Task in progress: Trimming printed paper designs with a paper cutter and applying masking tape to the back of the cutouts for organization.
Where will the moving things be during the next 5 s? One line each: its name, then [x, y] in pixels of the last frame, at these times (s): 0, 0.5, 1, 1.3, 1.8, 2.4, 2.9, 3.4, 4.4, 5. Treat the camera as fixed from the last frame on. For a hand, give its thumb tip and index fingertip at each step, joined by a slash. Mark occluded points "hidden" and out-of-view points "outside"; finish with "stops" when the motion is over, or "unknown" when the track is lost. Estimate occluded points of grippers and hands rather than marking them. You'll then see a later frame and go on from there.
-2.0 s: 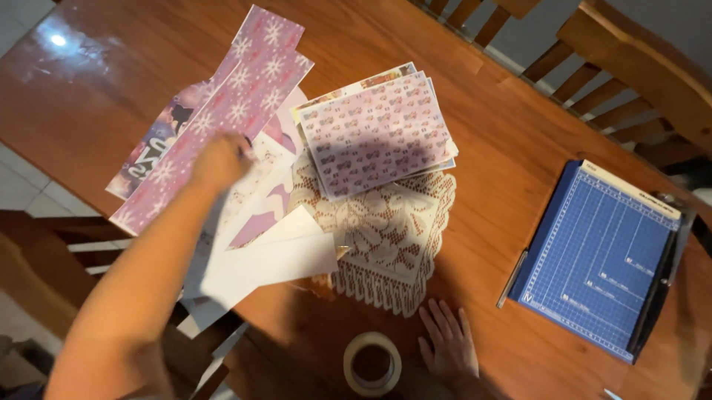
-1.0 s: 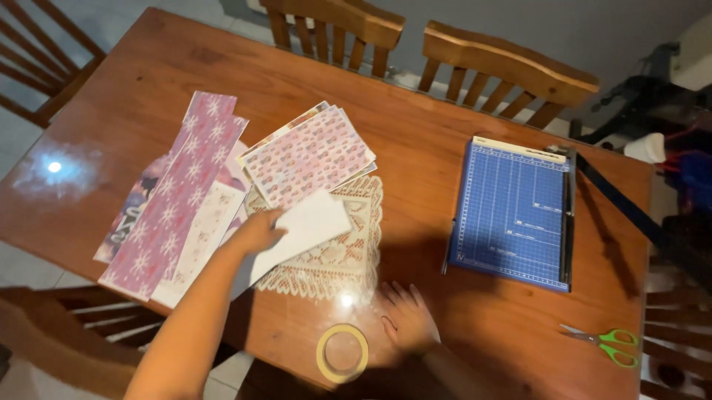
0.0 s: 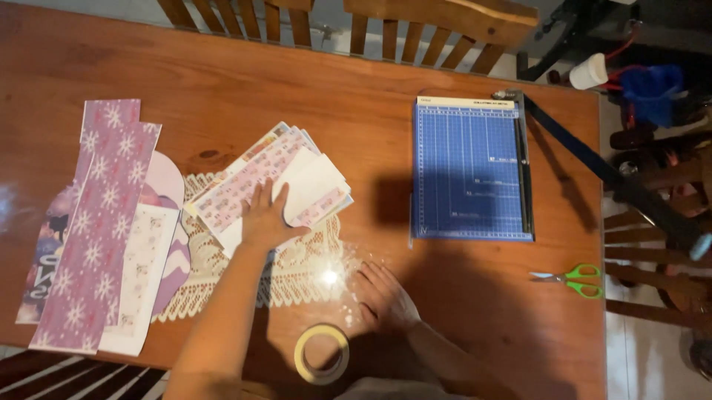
stack of printed sheets with blue backs: [270, 191] [301, 252] [294, 244] [290, 246] [291, 246] [293, 253] [299, 250] [307, 252] stops
white paper strip: [289, 194] [320, 260] hidden hidden hidden hidden [306, 258] stops
sheet with small tropical cartoon prints: hidden hidden [323, 236] [321, 237] [323, 235] [387, 198] [438, 238] [467, 240] [549, 188] [543, 182]
left hand: [309, 232]/[285, 184] [344, 303]/[324, 252] [270, 273]/[273, 266] [262, 278]/[260, 264] [273, 281]/[272, 267] [262, 288]/[251, 269] [341, 286]/[333, 251] [406, 262]/[406, 279] [487, 213]/[485, 181] [487, 211]/[482, 178]
right hand: [360, 304]/[357, 275] [372, 252]/[381, 247] [373, 246]/[377, 231] [371, 242]/[375, 233] [364, 241]/[367, 233] [462, 223]/[463, 221] [502, 280]/[503, 281] [520, 256]/[511, 261] [588, 223]/[577, 227] [586, 213]/[577, 218]

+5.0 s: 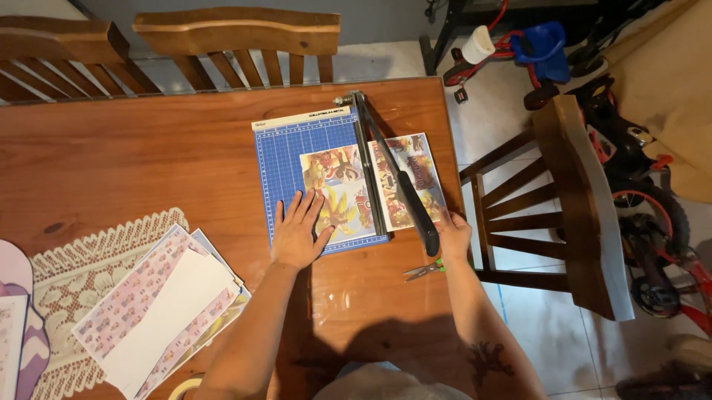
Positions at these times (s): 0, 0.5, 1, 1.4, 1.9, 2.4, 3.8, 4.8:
sheet with small tropical cartoon prints: [376, 189] [376, 189] [375, 189] [374, 190] [372, 191] [407, 186] [456, 235] [179, 303]
tropical cartoon paper offcut: hidden hidden hidden hidden hidden [336, 194] [336, 193] [339, 176]
black blade arm of paper cutter: [400, 178] [400, 178] [400, 178] [400, 178] [388, 165] [378, 183] [394, 200] [394, 200]
left hand: [333, 229]/[323, 197] [329, 225]/[319, 195] [327, 223]/[318, 194] [326, 224]/[318, 195] [327, 227]/[318, 195] [329, 226]/[320, 196] [321, 215]/[295, 193] [153, 323]/[119, 323]
right hand: [440, 205]/[436, 211] [436, 205]/[434, 212] [436, 205]/[434, 212] [436, 207]/[435, 211] [398, 211]/[402, 179] [393, 281]/[401, 243] [487, 261]/[489, 258] [350, 213]/[343, 206]

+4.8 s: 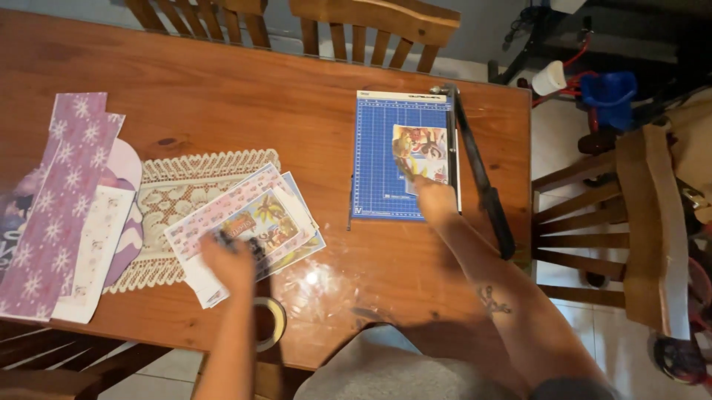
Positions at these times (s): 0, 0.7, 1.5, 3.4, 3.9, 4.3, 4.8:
sheet with small tropical cartoon prints: [258, 230] [244, 236] stops
tropical cartoon paper offcut: [421, 154] [428, 138] [359, 263] hidden hidden hidden hidden
roll of masking tape: [260, 323] [260, 323] [260, 323] [261, 317] [316, 175] stops
left hand: [236, 240]/[211, 230] [392, 246]/[393, 210] [349, 229]/[351, 230] [289, 324]/[242, 299] [336, 191]/[310, 155] [337, 184]/[309, 147] [273, 263]/[249, 234]
right hand: [422, 190]/[417, 183] [412, 176]/[405, 164] [376, 297]/[367, 262] unknown

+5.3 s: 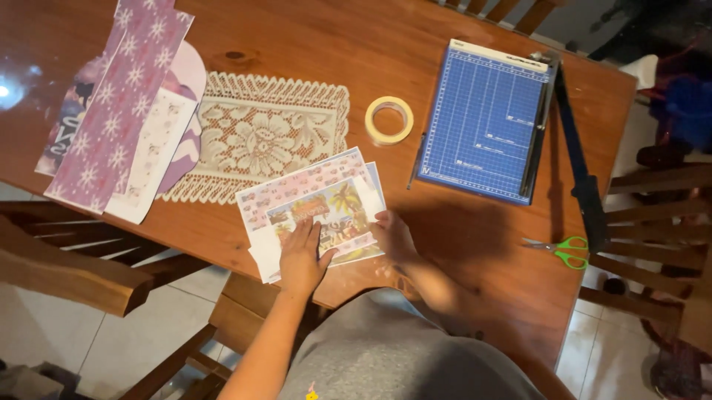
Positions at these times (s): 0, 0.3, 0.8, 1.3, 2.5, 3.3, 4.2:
white paper strip: [266, 251] [334, 217] [339, 218] [339, 218] [264, 254] [264, 254] [263, 260]
sheet with small tropical cartoon prints: [319, 220] [307, 216] [305, 214] [313, 218] [310, 218] [283, 214] [275, 217]
left hand: [336, 252]/[318, 222] [302, 237]/[300, 213] [328, 251]/[321, 222] [342, 262]/[323, 222] [331, 258]/[324, 230] [311, 257]/[308, 239] [303, 258]/[305, 239]
right hand: [372, 225]/[378, 218] [374, 213]/[376, 199] [351, 202]/[363, 170] [389, 202]/[388, 219] [372, 209]/[369, 207] [383, 224]/[382, 217] [381, 213]/[380, 197]

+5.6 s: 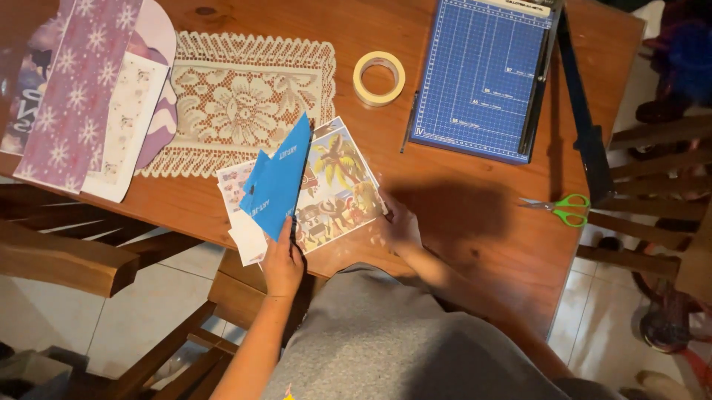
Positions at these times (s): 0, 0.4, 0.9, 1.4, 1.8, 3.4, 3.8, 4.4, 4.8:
stack of printed sheets with blue backs: [300, 191] [303, 190] [299, 189] [294, 191] [312, 191] hidden hidden [345, 296] [345, 296]
sheet with small tropical cartoon prints: [265, 194] [268, 195] [271, 199] [242, 189] [284, 192] hidden hidden hidden hidden
large Lorenzo beach cartoon print: [332, 187] [333, 187] [328, 187] [460, 180] [523, 160] [378, 167] [385, 166] stops
left hand: [289, 245]/[289, 220] [290, 246]/[290, 222] [286, 246]/[287, 221] [276, 252]/[272, 217] [298, 243]/[301, 208] unknown
right hand: [374, 214]/[377, 192] [379, 218]/[377, 190] [369, 206]/[377, 203] [551, 217]/[557, 218] [608, 240]/[618, 243] [539, 262]/[539, 264] [540, 264]/[543, 267] [545, 270]/[546, 268] [546, 269]/[547, 267]

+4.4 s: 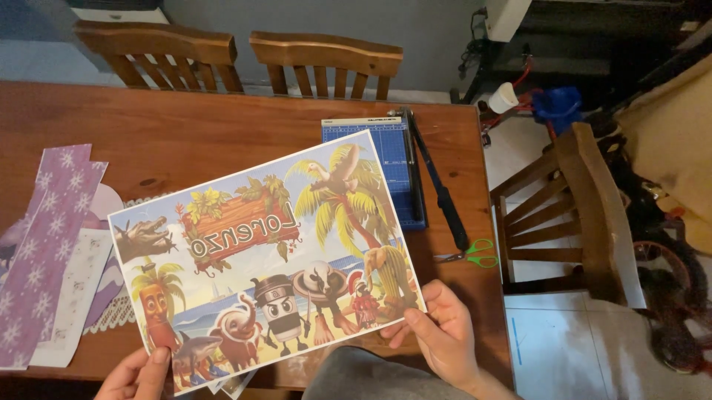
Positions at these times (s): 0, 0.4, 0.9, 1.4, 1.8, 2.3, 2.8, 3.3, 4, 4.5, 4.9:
stack of printed sheets with blue backs: [231, 386] [231, 386] [231, 386] [231, 386] [231, 386] [231, 386] [231, 386] [209, 323] [188, 347] [178, 361] [135, 371]
large Lorenzo beach cartoon print: [270, 262] [269, 261] [261, 261] [261, 261] [263, 262] [242, 256] [230, 290] [250, 307] [243, 330] [238, 343] hidden
left hand: [168, 351]/[171, 348] [166, 349]/[170, 348] [163, 354]/[164, 349] [166, 354]/[167, 350] [167, 357]/[166, 350] [166, 357]/[165, 359] [195, 369]/[203, 375] [228, 369]/[208, 384] [231, 388]/[228, 379] [211, 392]/[215, 389] [196, 389]/[195, 367]
right hand: [408, 310]/[413, 308] [408, 309]/[413, 307] [407, 306]/[411, 307] [408, 305]/[410, 306] [407, 305]/[414, 307] [373, 276]/[372, 279] [307, 266]/[310, 267] [291, 280]/[302, 251] [297, 294]/[285, 271] [297, 303]/[287, 286] [288, 274]/[289, 274]

